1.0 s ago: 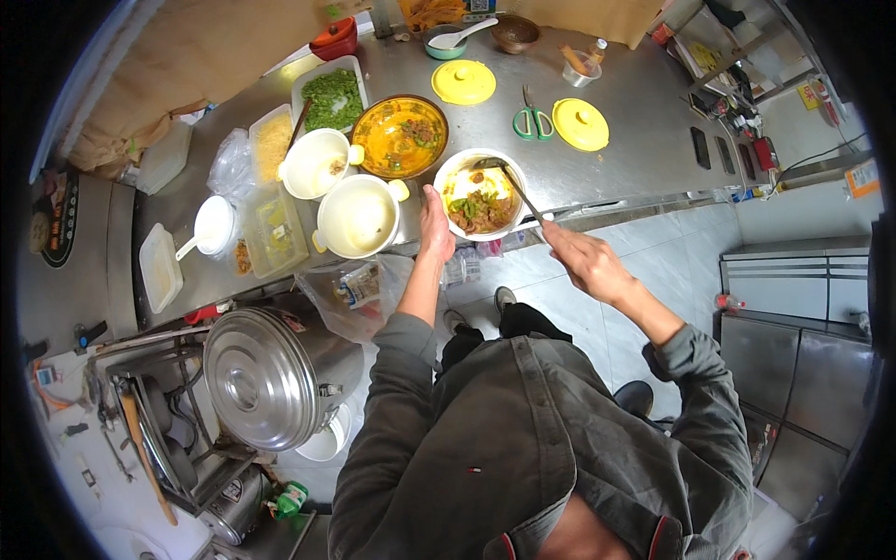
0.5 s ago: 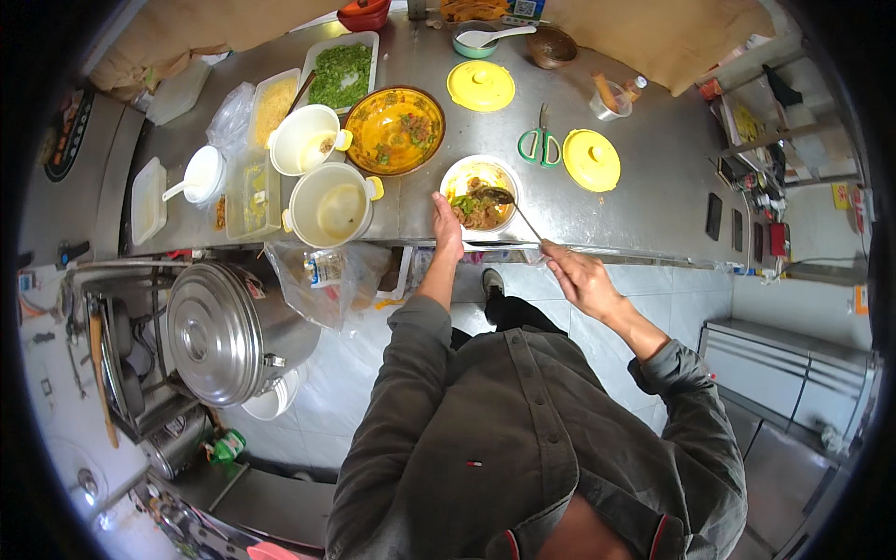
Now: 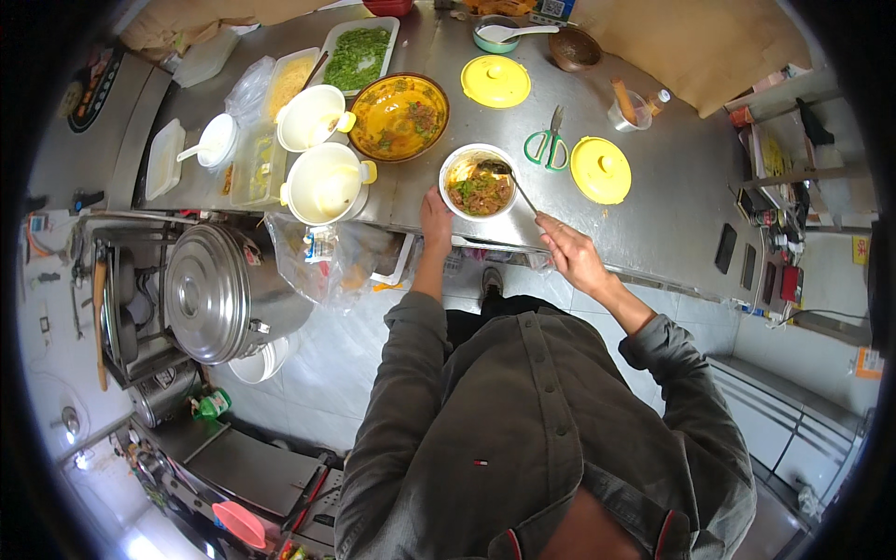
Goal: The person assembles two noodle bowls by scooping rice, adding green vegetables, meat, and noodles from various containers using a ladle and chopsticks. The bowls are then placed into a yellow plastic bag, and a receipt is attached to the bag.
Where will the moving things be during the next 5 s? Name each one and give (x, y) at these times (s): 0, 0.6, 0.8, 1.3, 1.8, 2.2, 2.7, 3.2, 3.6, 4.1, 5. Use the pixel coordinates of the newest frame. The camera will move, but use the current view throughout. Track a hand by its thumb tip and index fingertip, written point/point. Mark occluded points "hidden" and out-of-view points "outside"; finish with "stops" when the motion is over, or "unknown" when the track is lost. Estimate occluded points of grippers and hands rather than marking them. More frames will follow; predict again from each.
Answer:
metal ladle: (515, 182) (502, 163) stops
green-handled scissors: (549, 143) (547, 136) (546, 138) (551, 225) (494, 198) (501, 196) (499, 197) (511, 198) (513, 196) (563, 230) (478, 191)
left hand: (432, 189)/(440, 187) (455, 209)/(455, 210) (455, 208)/(456, 209) (467, 210)/(466, 208) (471, 208)/(467, 206) (470, 207)/(467, 206) (470, 208)/(465, 207) (471, 210)/(467, 207) (470, 208)/(466, 207) (464, 207)/(462, 206) (471, 206)/(458, 188)
right hand: (546, 237)/(543, 217) (550, 152)/(550, 146) (540, 146)/(552, 144) (560, 244)/(560, 228) (518, 195)/(513, 186) (521, 189)/(520, 187) (520, 196)/(519, 192) (533, 201)/(536, 188) (531, 195)/(527, 188) (570, 241)/(576, 221) (495, 192)/(498, 179)

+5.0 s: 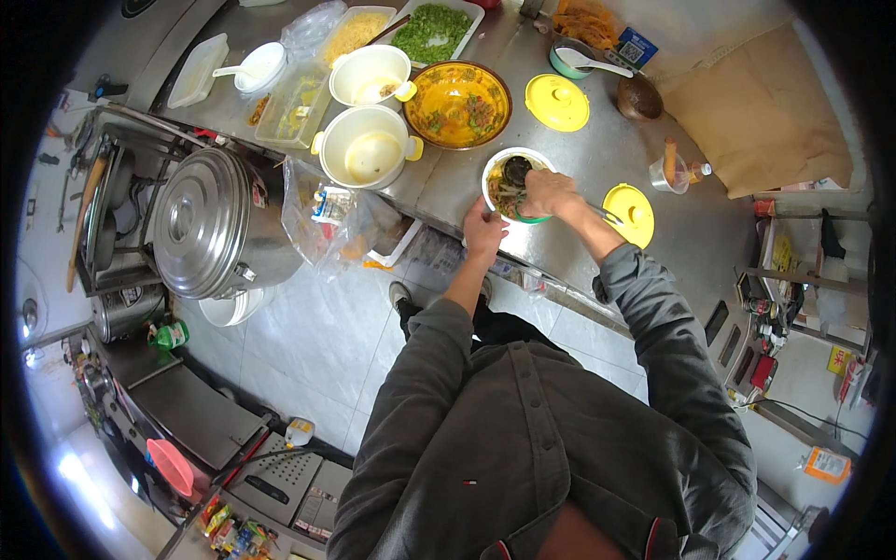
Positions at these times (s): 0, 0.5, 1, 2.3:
green-handled scissors: (521, 203) (536, 201) (582, 240) (464, 255)
left hand: (499, 214)/(491, 192) (498, 213)/(492, 195) (488, 208)/(487, 205) (248, 377)/(248, 377)
right hand: (530, 209)/(535, 196) (544, 201)/(544, 193) (589, 255)/(596, 236) (290, 305)/(292, 284)

